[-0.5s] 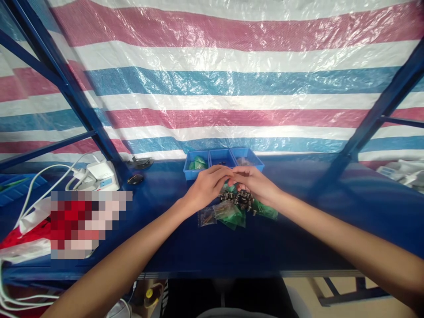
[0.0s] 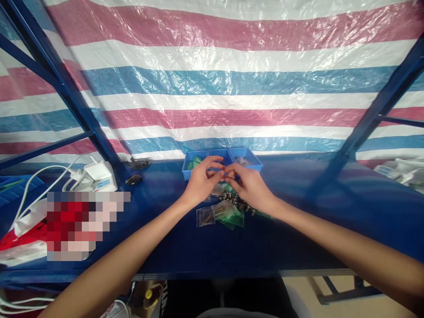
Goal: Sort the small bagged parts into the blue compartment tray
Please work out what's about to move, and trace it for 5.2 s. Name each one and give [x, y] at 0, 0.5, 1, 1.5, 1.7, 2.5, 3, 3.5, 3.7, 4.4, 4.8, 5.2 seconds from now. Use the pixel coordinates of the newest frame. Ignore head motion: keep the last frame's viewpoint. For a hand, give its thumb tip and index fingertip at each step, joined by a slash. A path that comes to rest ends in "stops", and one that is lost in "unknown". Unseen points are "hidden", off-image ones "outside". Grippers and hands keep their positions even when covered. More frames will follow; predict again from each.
small black part: [224, 171] [225, 175] [223, 175] [222, 161] hidden hidden hidden hidden hidden hidden hidden hidden
left hand: [225, 172]/[224, 161] [228, 175]/[224, 168] [223, 179]/[219, 169] [217, 175]/[221, 174] [227, 190]/[223, 182] [226, 195]/[222, 192] [227, 193]/[222, 196] [227, 177]/[223, 184] [225, 173]/[226, 178] [226, 177]/[229, 172] [227, 173]/[228, 173] [227, 174]/[226, 181]
right hand: [228, 177]/[224, 176] [227, 178]/[227, 179] [228, 178]/[224, 182] [226, 159]/[219, 162] [223, 158]/[217, 161] [231, 187]/[232, 191] [231, 188]/[233, 193] [227, 186]/[229, 188] [225, 179]/[229, 185] [224, 174]/[228, 183] [227, 172]/[227, 181] [226, 179]/[230, 185]

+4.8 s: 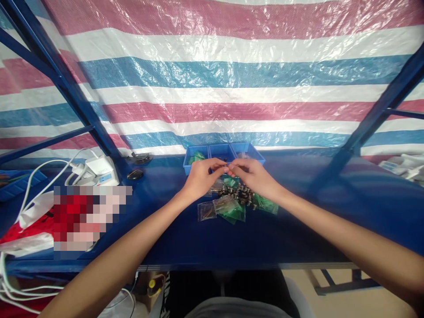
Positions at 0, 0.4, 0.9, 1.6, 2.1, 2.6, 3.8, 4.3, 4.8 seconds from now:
small black part: [229, 169] [226, 172] [229, 169] [227, 169] [226, 168] [228, 170] [226, 165] [232, 147] hidden
left hand: [229, 167]/[229, 167] [228, 168]/[227, 176] [229, 172]/[233, 168] [228, 167]/[226, 180] [227, 165]/[226, 179] [227, 173]/[228, 169] [226, 164]/[224, 169] [226, 176]/[227, 175] [227, 182]/[228, 182]
right hand: [228, 166]/[228, 175] [228, 174]/[232, 180] [229, 169]/[232, 177] [231, 170]/[229, 171] [229, 169]/[228, 174] [229, 169]/[231, 176] [228, 168]/[229, 172] [232, 150]/[232, 145] [232, 178]/[228, 178]

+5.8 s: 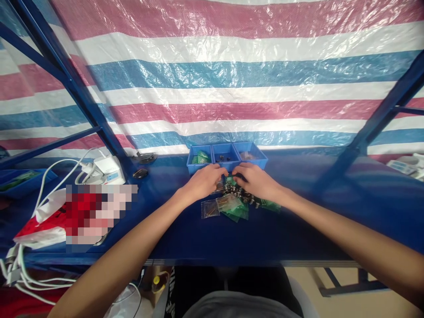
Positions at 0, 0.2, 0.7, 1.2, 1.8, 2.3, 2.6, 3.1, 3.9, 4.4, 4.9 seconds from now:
clear bag of metal pins: [220, 184] [218, 182] [223, 174] [229, 170] [227, 169] [230, 166] [230, 166] [230, 167] [232, 164] [230, 167] [253, 150]
left hand: [215, 178]/[227, 177] [215, 173]/[226, 173] [221, 163]/[230, 164] [227, 172]/[234, 167] [225, 165]/[228, 167] [230, 167]/[230, 167] [231, 169]/[230, 172] [228, 170]/[226, 175] [231, 172]/[233, 165] [226, 164]/[227, 168] [224, 168]/[228, 160]
right hand: [234, 177]/[231, 176] [234, 176]/[231, 176] [228, 175]/[227, 169] [232, 167]/[235, 173] [231, 167]/[228, 168] [232, 165]/[231, 169] [232, 166]/[232, 172] [232, 168]/[231, 171] [233, 164]/[234, 159] [231, 168]/[229, 171] [254, 144]/[255, 146]

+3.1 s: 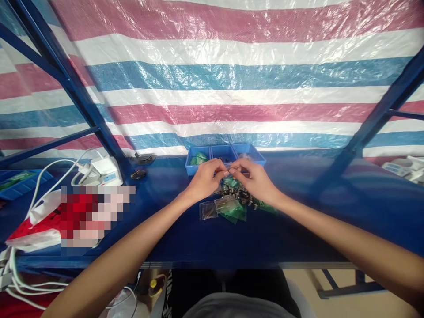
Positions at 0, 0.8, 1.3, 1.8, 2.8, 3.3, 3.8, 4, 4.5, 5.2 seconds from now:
clear bag of metal pins: [229, 169] [231, 166] [228, 168] [252, 151] [244, 157] hidden hidden hidden hidden hidden
green bag of parts: [231, 182] [231, 182] [231, 182] [231, 182] [231, 178] [232, 169] [233, 165] [232, 167] [228, 166] [230, 170]
left hand: [227, 171]/[225, 176] [230, 173]/[232, 167] [225, 165]/[226, 169] [223, 169]/[226, 162] [224, 181]/[229, 167] [223, 171]/[226, 158] [224, 176]/[229, 153] [225, 175]/[229, 151] [226, 166]/[222, 171] [229, 167]/[228, 165]
right hand: [231, 170]/[229, 172] [232, 165]/[233, 160] [230, 170]/[228, 173] [252, 146]/[254, 147] [240, 173]/[233, 172] [242, 162]/[239, 162] [241, 158]/[243, 160] [239, 160]/[240, 161] [236, 159]/[233, 162] [243, 155]/[251, 175]

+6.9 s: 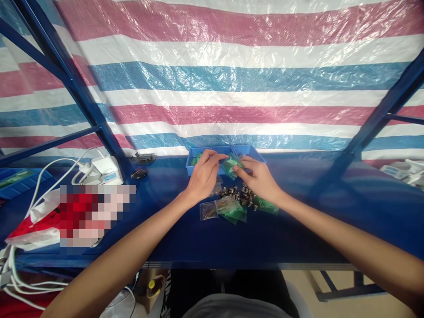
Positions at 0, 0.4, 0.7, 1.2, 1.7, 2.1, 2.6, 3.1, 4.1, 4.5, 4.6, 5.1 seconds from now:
green bag of parts: [232, 167] [235, 169] [232, 166] [231, 163] [227, 169] [223, 162] [208, 160] [208, 156] [204, 155] stops
left hand: [217, 160]/[228, 158] [223, 172]/[236, 166] [229, 175]/[239, 161] [223, 166]/[227, 153] [232, 178]/[232, 160] [226, 165]/[225, 164] [201, 158]/[210, 152] [210, 162]/[214, 162] [209, 162]/[207, 159] [210, 163]/[208, 160] [212, 165]/[208, 158] [215, 166]/[217, 163]
right hand: [234, 166]/[239, 178] [234, 168]/[236, 180] [234, 167]/[233, 176] [233, 166]/[236, 160] [232, 167]/[235, 176] [236, 161]/[229, 165] [234, 166]/[231, 167] [232, 169]/[229, 169] [231, 171]/[228, 174] [231, 171]/[228, 175] [231, 171]/[228, 175] [241, 167]/[235, 164]

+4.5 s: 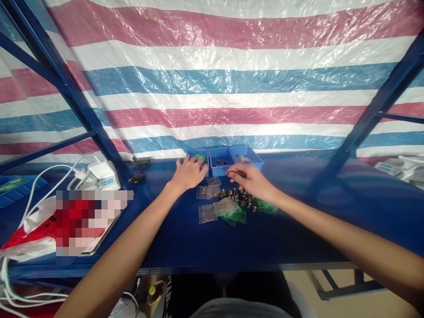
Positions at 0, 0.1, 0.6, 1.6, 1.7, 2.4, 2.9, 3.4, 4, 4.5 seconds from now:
small black part: hidden hidden hidden hidden hidden hidden [231, 187] [228, 179] [227, 178] [226, 176]
left hand: [208, 165]/[205, 162] [209, 167]/[205, 160] [213, 168]/[215, 165] [213, 168]/[216, 166] [213, 168]/[216, 165] [231, 191]/[229, 192] [230, 191]/[228, 192] [227, 181]/[226, 178] [230, 180]/[228, 177] [228, 178]/[229, 176]
right hand: [228, 173]/[226, 177] [228, 173]/[226, 177] [239, 168]/[233, 166] [241, 168]/[234, 165] [238, 170]/[232, 169] [236, 182]/[235, 188] [235, 184]/[237, 191] [234, 182]/[230, 186] [231, 179]/[229, 184] [229, 177]/[231, 184]

